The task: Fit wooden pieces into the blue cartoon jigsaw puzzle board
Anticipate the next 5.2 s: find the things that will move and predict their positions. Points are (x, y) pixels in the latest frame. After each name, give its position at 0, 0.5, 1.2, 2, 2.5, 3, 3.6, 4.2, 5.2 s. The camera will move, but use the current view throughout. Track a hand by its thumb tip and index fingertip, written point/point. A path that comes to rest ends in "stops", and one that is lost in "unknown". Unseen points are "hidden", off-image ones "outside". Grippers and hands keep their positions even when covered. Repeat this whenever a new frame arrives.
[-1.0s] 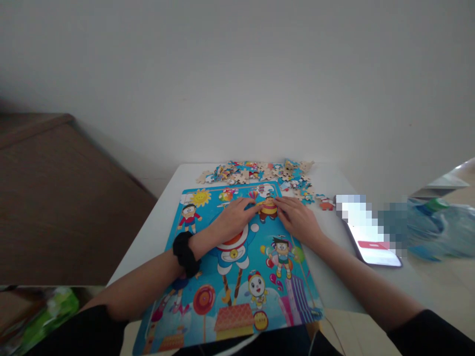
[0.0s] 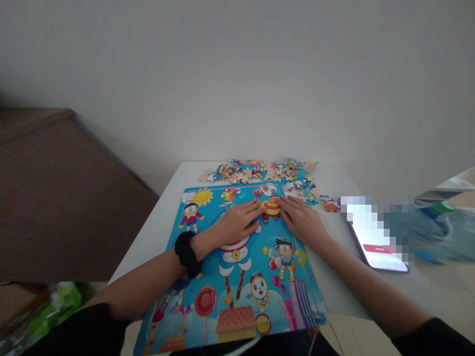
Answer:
white, red and blue jigsaw piece: hidden hidden hidden hidden hidden hidden (239, 175) (258, 201) (245, 214)
left hand: (259, 224)/(264, 211) (264, 225)/(265, 208) (264, 225)/(264, 206) (263, 223)/(264, 206) (265, 226)/(267, 208) (265, 222)/(266, 209) (263, 221)/(267, 209) (256, 201)/(256, 207) (241, 215)/(240, 218)
right hand: (282, 211)/(276, 198) (279, 211)/(275, 197) (278, 212)/(273, 197) (294, 179)/(292, 176) (281, 179)/(282, 178) (243, 177)/(235, 172) (239, 181)/(236, 172) (257, 207)/(262, 201) (254, 217)/(250, 209)

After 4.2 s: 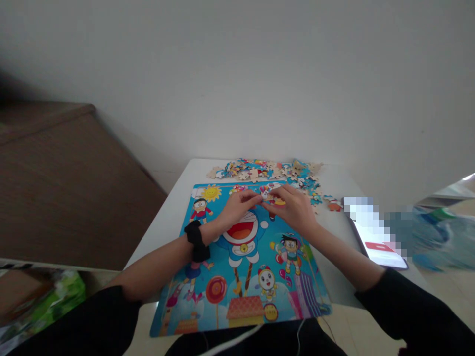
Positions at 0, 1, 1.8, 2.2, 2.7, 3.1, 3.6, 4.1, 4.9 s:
white, red and blue jigsaw piece: (265, 197) (253, 209) (250, 219) (250, 219) (252, 219) (254, 222) stops
left hand: (264, 197)/(262, 203) (249, 210)/(247, 212) (247, 219)/(248, 216) (248, 229)/(252, 216) (250, 226)/(251, 215) (251, 224)/(254, 216) (250, 220)/(255, 219) stops
right hand: (264, 202)/(269, 197) (261, 212)/(257, 205) (260, 227)/(256, 219) (259, 229)/(257, 222) (256, 237)/(263, 231) (265, 231)/(262, 222) (263, 236)/(261, 232) (263, 234)/(258, 230) (263, 232)/(258, 227)

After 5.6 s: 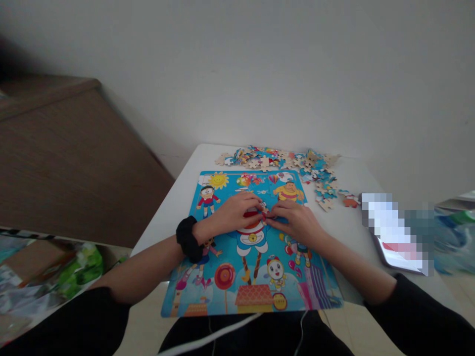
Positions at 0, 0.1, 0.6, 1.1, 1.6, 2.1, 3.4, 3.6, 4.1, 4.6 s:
blue jigsaw piece: hidden hidden hidden hidden (263, 155) (270, 196) (219, 228) (214, 238) stops
left hand: (264, 217)/(263, 212) (265, 217)/(264, 213) (266, 198)/(266, 194) (276, 164)/(267, 160) (268, 157)/(262, 160) (274, 207)/(263, 214) (218, 233)/(219, 230) (212, 242)/(214, 237) (188, 311)/(227, 243) (214, 233)/(230, 204)
right hand: (267, 221)/(268, 219) (267, 221)/(266, 218) (265, 221)/(264, 217) (269, 213)/(268, 213) (271, 211)/(268, 212) (277, 202)/(274, 201) (271, 218)/(267, 220) (271, 221)/(267, 221) (269, 225)/(260, 216) (270, 221)/(267, 214)

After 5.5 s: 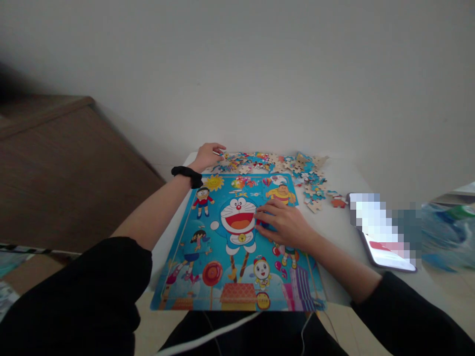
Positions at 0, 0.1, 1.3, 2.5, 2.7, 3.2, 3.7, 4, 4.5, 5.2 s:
yellow and white jigsaw piece: (222, 154) (221, 152) (248, 222) (240, 233) stops
turquoise jigsaw piece: hidden hidden (229, 217) (232, 213) (233, 213) (242, 218) (244, 222) (242, 256) (244, 264) (221, 292)
left hand: (225, 160)/(225, 149) (223, 157)/(223, 146) (235, 232)/(239, 220) (235, 221)/(235, 212) (236, 221)/(237, 212) (241, 226)/(239, 216) (239, 231)/(240, 218) (233, 218)/(234, 211) (230, 192)/(230, 183) (233, 175)/(232, 164)
right hand: (258, 227)/(255, 219) (258, 227)/(257, 221) (257, 226)/(254, 222) (248, 237)/(241, 235) (245, 238)/(240, 237) (250, 224)/(246, 214) (250, 230)/(246, 219) (247, 261)/(243, 251) (247, 272)/(245, 259) (236, 312)/(227, 289)

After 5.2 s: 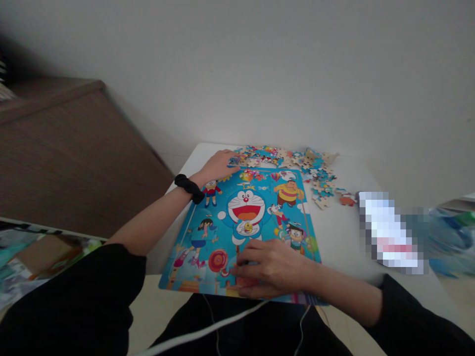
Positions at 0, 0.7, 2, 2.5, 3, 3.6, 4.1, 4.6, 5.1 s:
orange and white jigsaw piece: hidden hidden (242, 183) (253, 210) stops
orange and blue jigsaw piece: hidden (267, 153) (247, 183) (251, 182) (251, 183) (253, 182) (255, 182) (249, 185) (249, 184)
left hand: (240, 168)/(240, 157) (264, 155)/(267, 155) (236, 186)/(239, 183) (246, 193)/(249, 188) (242, 188)/(244, 182) (245, 189)/(244, 186) (245, 190)/(243, 191) (247, 190)/(248, 184) (251, 196)/(248, 183)
right hand: (242, 298)/(233, 277) (248, 261)/(242, 254) (260, 193)/(258, 190) (257, 189)/(253, 180) (257, 191)/(256, 192) (262, 185)/(255, 182) (267, 184)/(260, 183) (259, 192)/(252, 188) (255, 193)/(256, 189)

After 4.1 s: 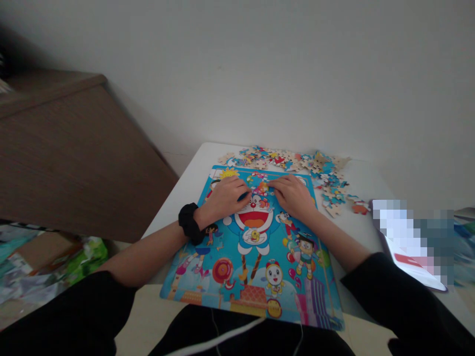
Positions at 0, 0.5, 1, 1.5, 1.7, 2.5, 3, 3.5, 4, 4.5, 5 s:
light blue jigsaw piece: hidden hidden hidden hidden hidden hidden hidden (294, 165) (285, 166) (263, 186) (262, 185)
left hand: (253, 194)/(249, 195) (254, 194)/(255, 188) (258, 201)/(254, 186) (260, 201)/(260, 181) (259, 201)/(260, 180) (260, 199)/(261, 178) (259, 199)/(260, 178) (259, 198)/(259, 177) (257, 189)/(258, 169) (255, 187)/(254, 184) (257, 197)/(257, 181)
right hand: (275, 189)/(268, 187) (267, 197)/(259, 192) (263, 198)/(263, 193) (265, 192)/(265, 188) (267, 190)/(266, 187) (293, 169)/(288, 166) (296, 172)/(289, 164) (297, 173)/(288, 166) (290, 167)/(288, 166) (270, 186)/(269, 178) (268, 187)/(267, 181)

